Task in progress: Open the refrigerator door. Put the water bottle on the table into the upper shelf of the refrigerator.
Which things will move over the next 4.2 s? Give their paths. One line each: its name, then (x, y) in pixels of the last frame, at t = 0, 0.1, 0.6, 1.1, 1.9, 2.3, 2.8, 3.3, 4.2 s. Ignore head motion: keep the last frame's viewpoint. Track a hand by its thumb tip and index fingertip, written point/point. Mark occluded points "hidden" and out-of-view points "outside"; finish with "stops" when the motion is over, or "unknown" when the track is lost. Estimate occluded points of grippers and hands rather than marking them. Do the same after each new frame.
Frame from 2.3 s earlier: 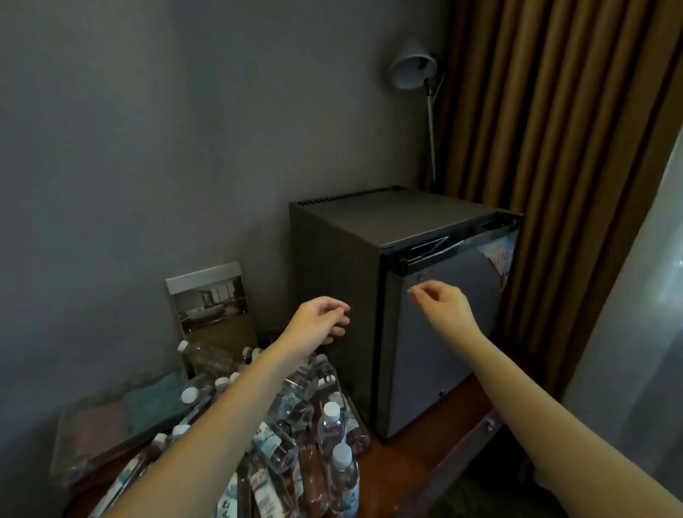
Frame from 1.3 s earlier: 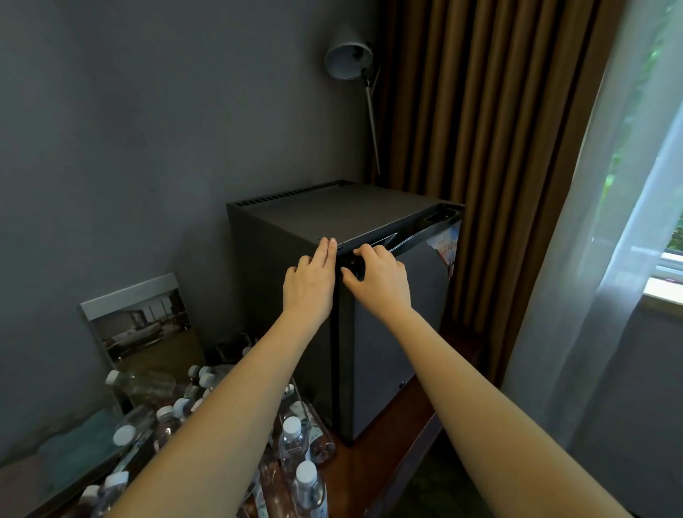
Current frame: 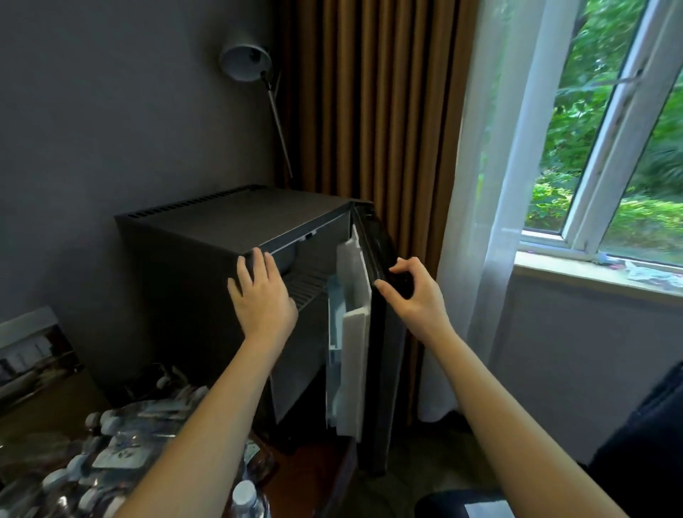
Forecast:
mini refrigerator door: (371, 336) (383, 330) (420, 317) (434, 296) (438, 283) (398, 270) stops
clear water bottle with white cap: (248, 505) (248, 505) (248, 505) (248, 505) (248, 505) (248, 505) (248, 505) (248, 505) (272, 364)
left hand: (288, 295)/(266, 248) (319, 297)/(306, 249) (411, 271)/(417, 234) (413, 240)/(424, 208) (400, 247)/(408, 212) (324, 305)/(327, 286) (245, 402)/(255, 396) (213, 466)/(212, 456) (243, 437)/(223, 445)
right hand: (375, 285)/(386, 273) (409, 277)/(415, 270) (498, 276)/(522, 260) (514, 243)/(548, 228) (468, 227)/(484, 215) (342, 275)/(338, 274) (260, 409)/(257, 416) (244, 451)/(240, 460) (248, 481)/(218, 467)

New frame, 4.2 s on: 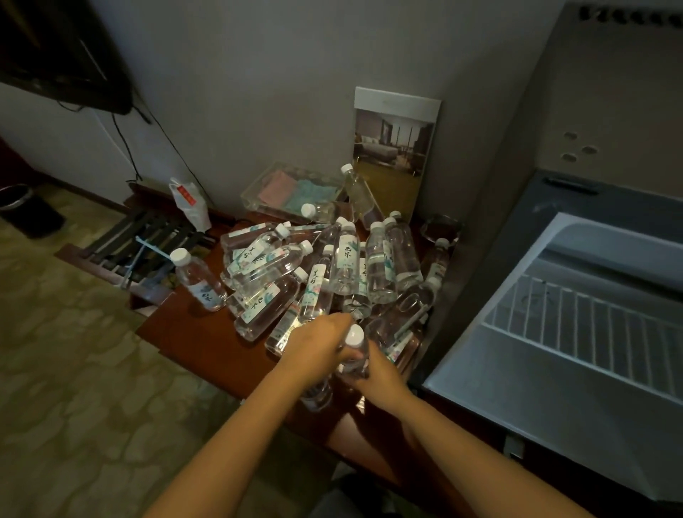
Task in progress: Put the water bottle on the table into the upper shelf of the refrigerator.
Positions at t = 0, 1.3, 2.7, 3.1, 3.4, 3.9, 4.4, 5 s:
clear water bottle with white cap: (354, 355) outside outside outside outside outside stops
clear water bottle with white cap: (316, 395) (316, 395) (316, 395) (316, 395) (316, 395) (316, 395) (316, 395) (331, 400)
left hand: (361, 348)/(350, 330) outside outside outside outside (618, 417)/outside (300, 399)/(291, 369) (326, 409)/(326, 389)
right hand: (335, 370)/(337, 333) outside outside outside outside outside (349, 420)/(351, 395) (335, 409)/(331, 388)

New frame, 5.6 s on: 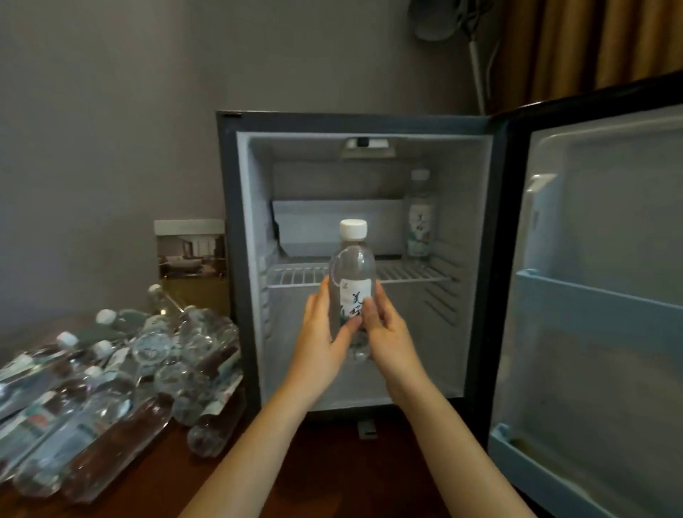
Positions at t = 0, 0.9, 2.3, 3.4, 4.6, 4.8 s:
clear water bottle with white cap: (353, 288) (384, 216) (391, 215) stops
clear water bottle with white cap: (208, 385) hidden hidden (221, 363) (168, 376) (173, 363)
left hand: (360, 312)/(340, 266) (391, 230)/(385, 209) (368, 244)/(365, 257) (211, 369)/(208, 356) (161, 415)/(141, 395) (187, 409)/(153, 374)
right hand: (359, 296)/(362, 270) (394, 224)/(393, 203) (406, 251)/(403, 229) (241, 406)/(226, 408) (167, 396)/(190, 358) (175, 387)/(196, 335)

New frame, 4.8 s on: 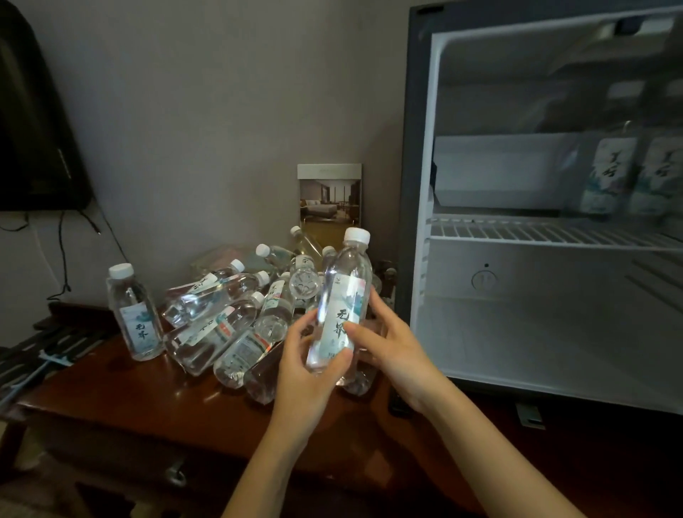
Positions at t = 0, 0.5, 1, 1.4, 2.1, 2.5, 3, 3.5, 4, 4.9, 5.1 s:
clear water bottle with white cap: (341, 304) (463, 248) (587, 152) (563, 164) (550, 162) (553, 161) (559, 155) stops
clear water bottle with white cap: (362, 376) (362, 376) (362, 376) (362, 376) (362, 376) (362, 376) (362, 376) (366, 340) (361, 347) (531, 206) (585, 143)
left hand: (353, 352)/(324, 311) (491, 304)/(448, 230) (610, 202)/(577, 119) (584, 204)/(559, 136) (571, 199)/(527, 147) (547, 205)/(531, 179) (369, 312)/(368, 299) (360, 348)/(351, 356) (359, 373)/(347, 359) (511, 289)/(469, 212) (561, 222)/(517, 155)
right hand: (343, 328)/(358, 279) (467, 277)/(492, 216) (589, 179)/(629, 126) (576, 188)/(599, 146) (574, 212)/(563, 179) (584, 209)/(575, 178) (420, 309)/(406, 311) (362, 352)/(364, 337) (355, 363)/(374, 340) (470, 256)/(495, 220) (520, 199)/(552, 160)

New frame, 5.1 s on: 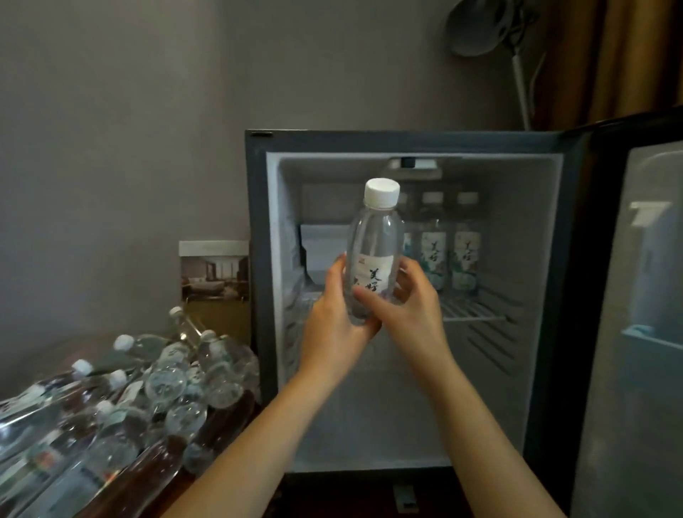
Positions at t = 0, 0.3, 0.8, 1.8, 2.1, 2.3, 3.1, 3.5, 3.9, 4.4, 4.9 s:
clear water bottle with white cap: (374, 254) (372, 239) (356, 246) (362, 245) stops
clear water bottle with white cap: (137, 481) (137, 481) (137, 481) (137, 481) (137, 481) (137, 481) (137, 481) (140, 487) (143, 483) (142, 507) (173, 508)
left hand: (390, 307)/(350, 251) (388, 278)/(350, 235) (372, 276)/(345, 248) (377, 277)/(349, 260) (366, 302)/(353, 268) (358, 309)/(354, 277) (116, 482)/(118, 461) (145, 516)/(116, 468) (144, 506)/(115, 475) outside/(149, 484) outside/(108, 494)
right hand: (353, 291)/(374, 257) (356, 269)/(375, 237) (347, 270)/(366, 254) (372, 271)/(372, 280) (374, 272)/(379, 288) (368, 283)/(365, 286) (202, 463)/(198, 477) (179, 496)/(173, 504) (169, 493)/(172, 493) (135, 483)/(166, 474) (155, 502)/(188, 469)

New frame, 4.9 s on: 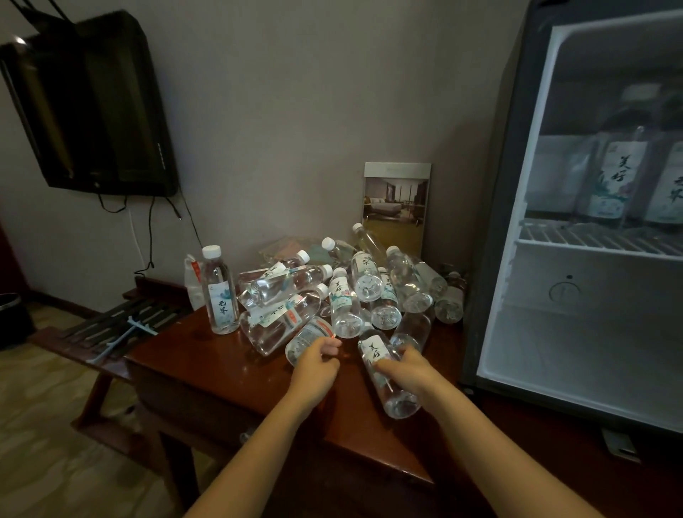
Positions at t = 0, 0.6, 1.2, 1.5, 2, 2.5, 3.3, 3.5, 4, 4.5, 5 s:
clear water bottle with white cap: (384, 371) (405, 365) (563, 253) (644, 169) (594, 161) (563, 159) stops
left hand: (331, 361)/(342, 345) (401, 359)/(400, 355) (566, 279)/(557, 237) (655, 194)/(650, 137) (598, 165)/(573, 128) (566, 190)/(537, 141) (612, 213)/(635, 164) (529, 240)/(563, 231) (356, 311)/(361, 313) (363, 329)/(335, 308) (367, 348)/(336, 315)
right hand: (373, 361)/(390, 348) (400, 372)/(416, 346) (554, 300)/(597, 238) (616, 217)/(662, 156) (588, 191)/(612, 142) (592, 203)/(572, 201) (610, 195)/(590, 189) (571, 222)/(556, 217) (410, 334)/(401, 335) (350, 301)/(352, 315) (337, 338)/(356, 317)

